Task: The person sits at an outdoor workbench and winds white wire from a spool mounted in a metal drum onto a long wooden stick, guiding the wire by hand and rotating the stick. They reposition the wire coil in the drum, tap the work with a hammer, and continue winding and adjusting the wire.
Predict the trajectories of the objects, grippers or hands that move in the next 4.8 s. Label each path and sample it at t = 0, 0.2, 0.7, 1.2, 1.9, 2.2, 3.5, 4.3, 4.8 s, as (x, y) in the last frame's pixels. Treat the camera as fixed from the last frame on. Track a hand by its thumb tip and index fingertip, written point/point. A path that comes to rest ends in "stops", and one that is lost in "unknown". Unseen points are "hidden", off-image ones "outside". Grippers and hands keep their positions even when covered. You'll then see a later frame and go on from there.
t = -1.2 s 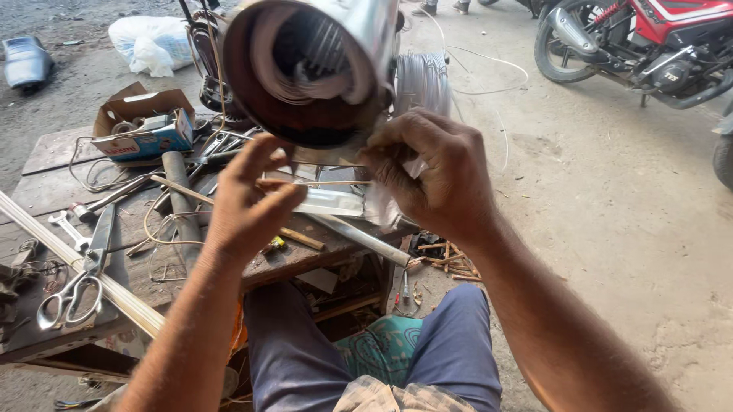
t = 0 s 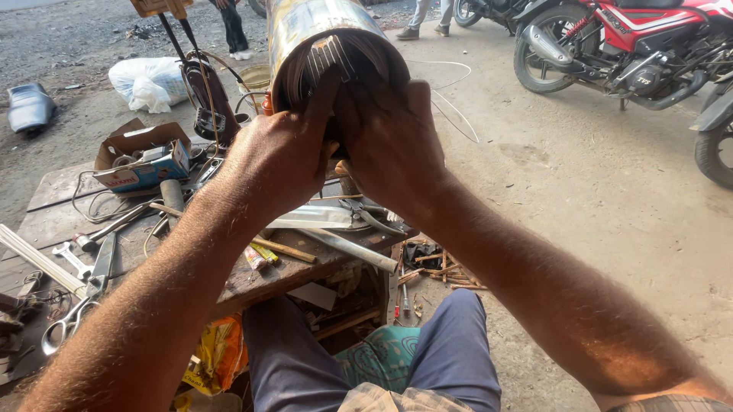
large metal cylinder with yellow patches: (330, 48) (331, 48) (324, 44) (326, 45) (342, 53) (347, 51) (337, 42) stops
left hand: (327, 149)/(324, 63) (326, 150)/(322, 60) (327, 148)/(318, 66) (330, 147)/(314, 67) (364, 161)/(356, 117) (364, 160)/(353, 143) (354, 154)/(347, 139) (363, 155)/(350, 133) (360, 153)/(356, 138)
right hand: (347, 136)/(338, 98) (355, 135)/(344, 100) (359, 154)/(356, 129) (358, 131)/(342, 111) (391, 106)/(380, 94) (395, 104)/(391, 99) (383, 99)/(384, 105) (391, 105)/(383, 100) (389, 93)/(388, 94)

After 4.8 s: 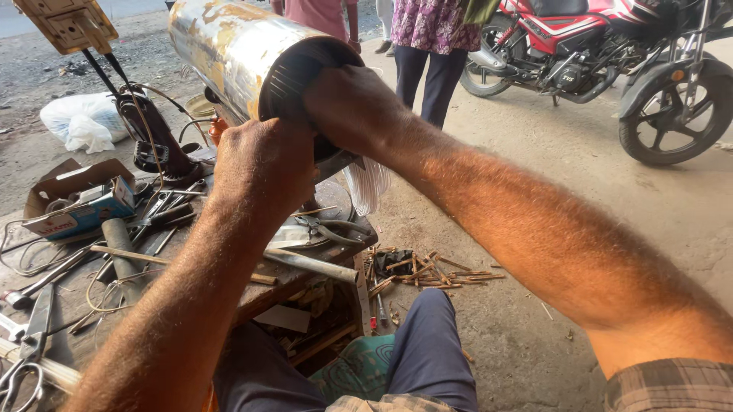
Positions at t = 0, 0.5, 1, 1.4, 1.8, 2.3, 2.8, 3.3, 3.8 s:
white wire coil: hidden hidden hidden (312, 90) (310, 83) (308, 75) (307, 76) (308, 77) (299, 80)
left hand: (300, 168)/(295, 154) (294, 166)/(289, 157) (293, 170)/(288, 159) (303, 185)/(282, 111) (297, 166)/(286, 87) (307, 171)/(278, 83) (307, 169)/(282, 107) (307, 170)/(292, 116) (292, 172)/(283, 128)
right hand: (322, 109)/(323, 110) (331, 119)/(318, 112) (319, 111)/(317, 110) (341, 142)/(335, 128) (313, 124)/(301, 102) (312, 124)/(304, 106) (319, 124)/(309, 111) (324, 134)/(315, 113) (310, 153)/(308, 137)

